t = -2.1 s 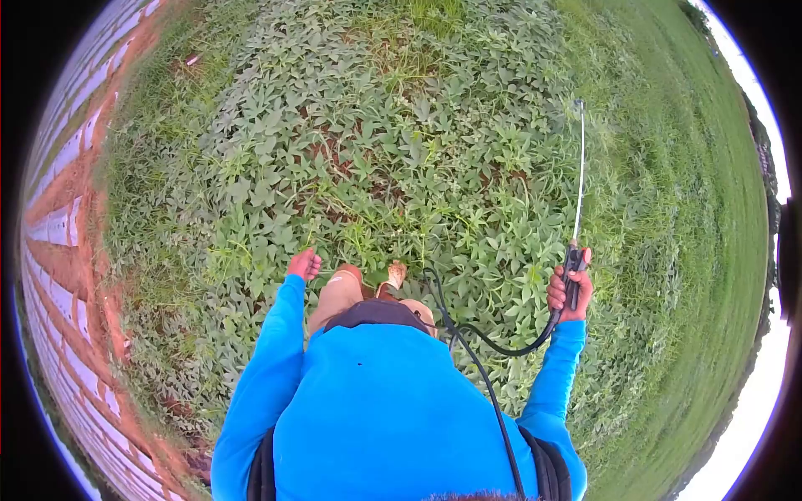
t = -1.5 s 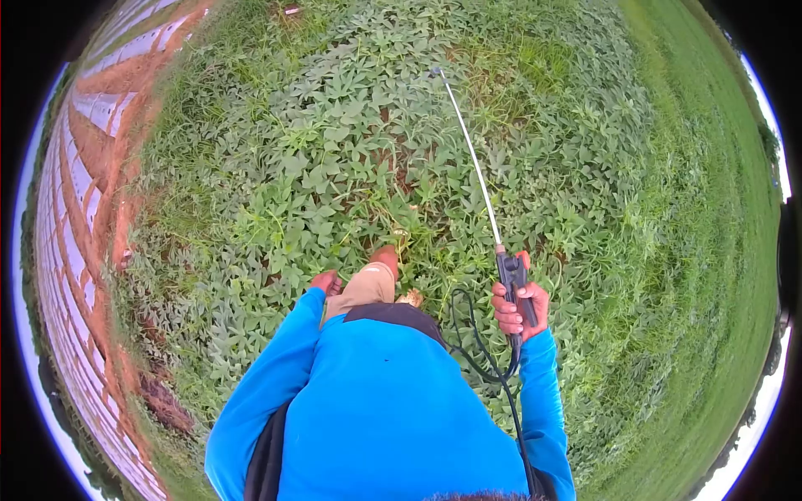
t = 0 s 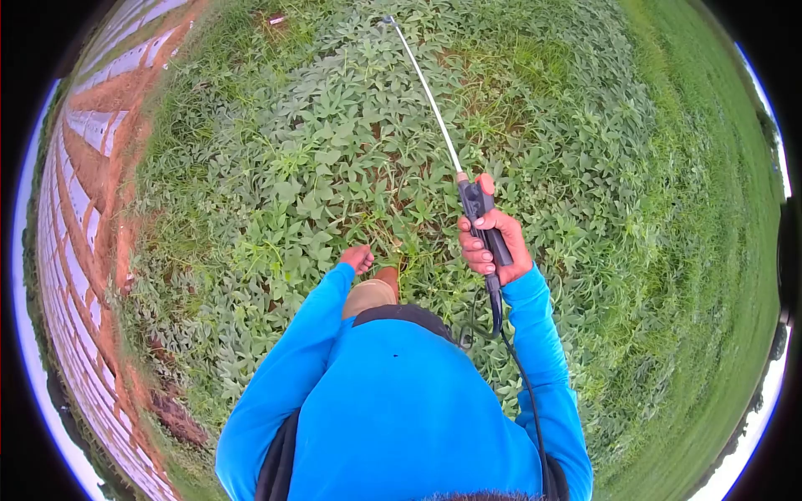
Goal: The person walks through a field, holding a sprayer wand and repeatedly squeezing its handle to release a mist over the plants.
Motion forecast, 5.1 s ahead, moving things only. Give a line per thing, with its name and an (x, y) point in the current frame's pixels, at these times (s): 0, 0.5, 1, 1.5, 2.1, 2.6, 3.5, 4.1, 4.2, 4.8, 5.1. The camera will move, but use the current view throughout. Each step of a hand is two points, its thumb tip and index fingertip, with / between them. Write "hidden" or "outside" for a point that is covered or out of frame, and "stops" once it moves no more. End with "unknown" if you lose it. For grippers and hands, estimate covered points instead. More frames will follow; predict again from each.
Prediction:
sprayer wand with black handle: (455, 160) (594, 297) (661, 325) (648, 205) (490, 37) outside (540, 18) (650, 81) (658, 80) (634, 44) (588, 12)
left hand: (369, 246)/(370, 260) (356, 289)/(359, 301) (378, 269)/(377, 281) (398, 204)/(398, 218) (402, 160)/(406, 171) (380, 168)/(385, 178) (401, 150)/(403, 160) (412, 117)/(418, 126) (421, 103)/(425, 112) (447, 28)/(448, 35) (427, 39)/(428, 47)
right hand: (482, 222)/(472, 227) (581, 344)/(570, 343) (635, 345)/(628, 346) (638, 244)/(629, 243) (528, 69)/(516, 73) outside/(400, 1) (566, 49)/(558, 54) (638, 92)/(634, 97) (641, 86)/(638, 91) (623, 50)/(620, 53) (589, 21)/(586, 23)

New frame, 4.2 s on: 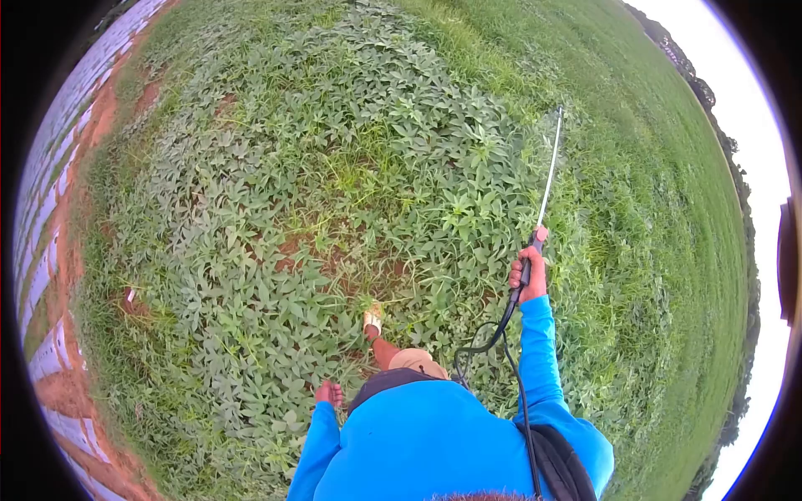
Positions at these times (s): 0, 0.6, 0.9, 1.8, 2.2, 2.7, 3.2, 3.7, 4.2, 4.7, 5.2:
sprayer wand with black handle: (543, 210) (480, 145) (400, 161) (140, 136) (186, 97) (325, 73) (442, 46) (385, 38) (245, 65) (191, 52) (247, 21)
left hand: (326, 378)/(337, 386) (274, 285)/(283, 295) (270, 314)/(279, 322) (237, 215)/(244, 224) (242, 241)/(250, 249) (273, 223)/(280, 232) (265, 228)/(270, 237) (240, 201)/(245, 208) (237, 194)/(243, 201) (219, 144)/(225, 151) (228, 129)/(232, 136)
right hand: (526, 250)/(524, 256) (476, 185)/(474, 194) (414, 196)/(413, 204) (173, 137)/(170, 147) (211, 102)/(208, 111) (352, 89)/(347, 97) (442, 73)/(443, 81) (389, 58)/(384, 64) (268, 64)/(265, 72) (208, 56)/(207, 61) (258, 27)/(257, 30)

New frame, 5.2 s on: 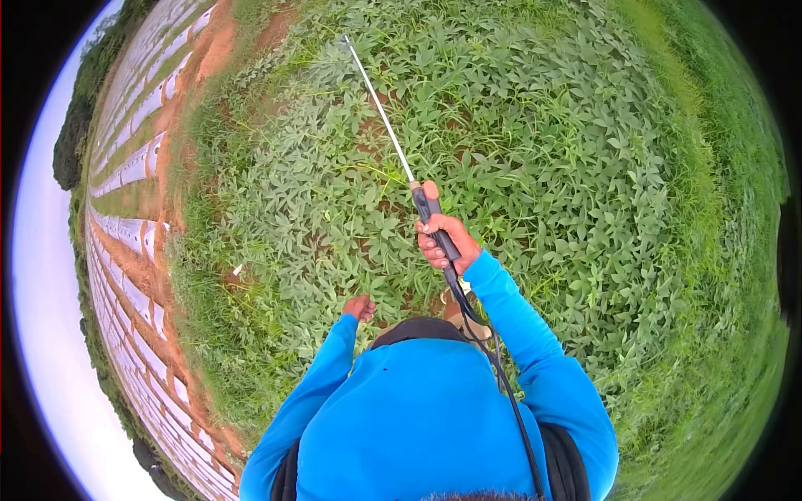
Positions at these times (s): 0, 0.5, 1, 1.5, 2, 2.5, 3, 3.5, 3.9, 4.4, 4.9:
sprayer wand with black handle: (406, 168) (601, 242) (695, 303) (630, 177) (411, 31) outside outside outside outside outside outside
left hand: (367, 294)/(372, 306) (385, 240)/(387, 255) (400, 227)/(399, 237) (415, 200)/(417, 213) (409, 155)/(413, 166) (394, 140)/(400, 150) (407, 113)/(412, 124) (416, 99)/(420, 108) (414, 79)/(419, 87) (407, 13)/(413, 18) (391, 48)/(389, 48)
right hand: (428, 228)/(427, 231) (584, 323)/(579, 319) (648, 361)/(647, 357) (626, 248)/(616, 245) (450, 54)/(443, 62) (382, 6)/(377, 13) outside/(500, 1) (605, 16)/(601, 22) outside/(611, 6) outside outside

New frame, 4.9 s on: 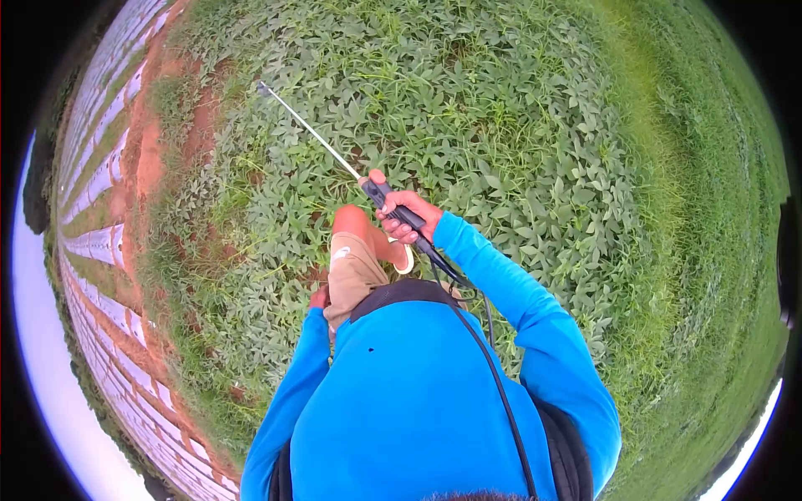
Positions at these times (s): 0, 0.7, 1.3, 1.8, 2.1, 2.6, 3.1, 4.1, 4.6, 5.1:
sprayer wand with black handle: (352, 172) (248, 84) (437, 92) (610, 111) (606, 71) outside outside outside outside outside
left hand: (330, 293)/(328, 287) (315, 203)/(323, 213) (350, 215)/(356, 227) (357, 209)/(362, 220) (351, 182)/(359, 194) (328, 122)/(335, 131) (313, 127)/(319, 134) (333, 84)/(338, 92) (367, 15)/(371, 21) (350, 22)/(354, 30)
right hand: (389, 209)/(389, 215) (274, 113)/(282, 117) (464, 154)/(461, 157) (603, 168)/(599, 176) (597, 112)/(595, 120) outside/(415, 1) outside outside outside outside

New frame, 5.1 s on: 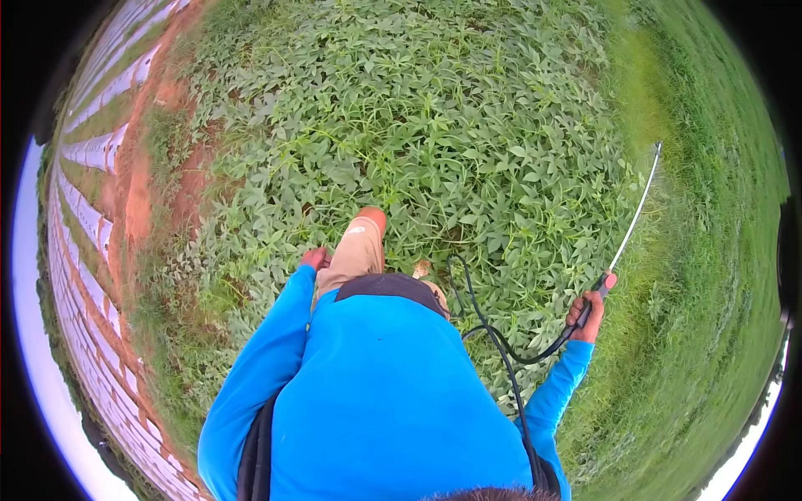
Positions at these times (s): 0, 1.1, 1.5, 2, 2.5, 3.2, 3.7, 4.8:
sprayer wand with black handle: (619, 253) (262, 12) outside outside (576, 27) (571, 7) outside outside
left hand: (327, 246)/(331, 253) (318, 128)/(325, 135) (313, 112)/(320, 119) (339, 85)/(346, 92) (380, 68)/(382, 76) (381, 61)/(385, 69) (365, 46)/(368, 51) (355, 39)/(359, 44)
right hand: (594, 292)/(588, 297) (295, 14)/(291, 20) outside outside (604, 49)/(600, 56) (587, 25)/(580, 28) outside outside

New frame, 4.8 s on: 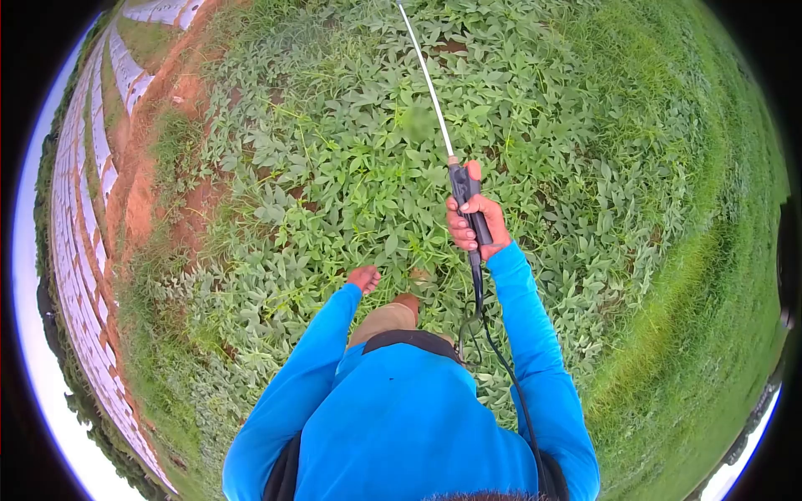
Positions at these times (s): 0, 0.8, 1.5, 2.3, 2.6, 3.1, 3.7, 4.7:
sprayer wand with black handle: (447, 142) (644, 351) (654, 243) outside (603, 8) (675, 114) (734, 205) outside
left hand: (375, 268)/(377, 278) (419, 251)/(416, 262) (400, 221)/(401, 233) (507, 114)/(506, 127) (497, 128)/(496, 141) (523, 101)/(524, 112) (537, 92)/(534, 103) (540, 37)/(541, 44)
right hand: (466, 206)/(458, 207) (618, 416)/(609, 411) (644, 288)/(636, 286) (581, 9)/(577, 13) (615, 40)/(612, 45) (692, 160)/(688, 161) (726, 226)/(723, 228) outside

